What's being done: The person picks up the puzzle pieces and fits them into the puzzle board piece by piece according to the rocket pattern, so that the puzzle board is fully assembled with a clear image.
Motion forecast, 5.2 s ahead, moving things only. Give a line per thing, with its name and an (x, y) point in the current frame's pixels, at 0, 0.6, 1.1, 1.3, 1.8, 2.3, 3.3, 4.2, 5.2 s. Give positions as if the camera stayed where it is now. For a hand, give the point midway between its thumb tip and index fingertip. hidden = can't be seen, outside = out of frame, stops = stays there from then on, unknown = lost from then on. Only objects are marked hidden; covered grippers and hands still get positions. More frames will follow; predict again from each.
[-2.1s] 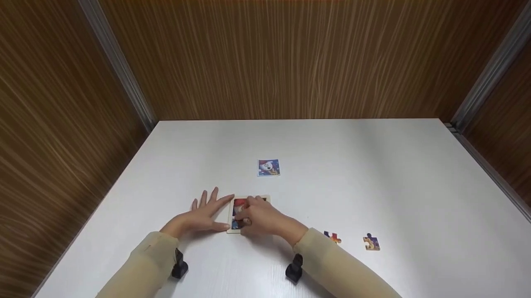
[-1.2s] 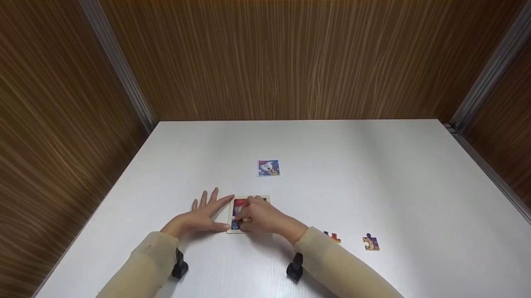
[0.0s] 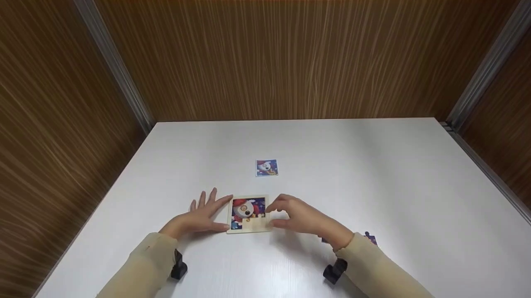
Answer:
purple and red-orange puzzle piece: (324, 239) (324, 239) (324, 239) (324, 239) (329, 237) (329, 236) (318, 224) (287, 218) (257, 220)
right hand: (272, 216) (302, 214) (331, 224) (334, 233) (338, 238) (339, 235) (327, 225) (296, 217) (268, 219)

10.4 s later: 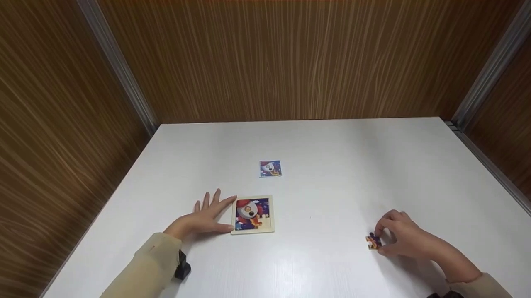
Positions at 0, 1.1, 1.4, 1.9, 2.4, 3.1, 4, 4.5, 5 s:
dark blue and yellow puzzle piece: (374, 242) (362, 233) (356, 226) (337, 220) (311, 216) (276, 218) (264, 222) stops
right hand: (381, 242) (371, 235) (364, 229) (344, 221) (320, 217) (285, 217) (275, 220) stops

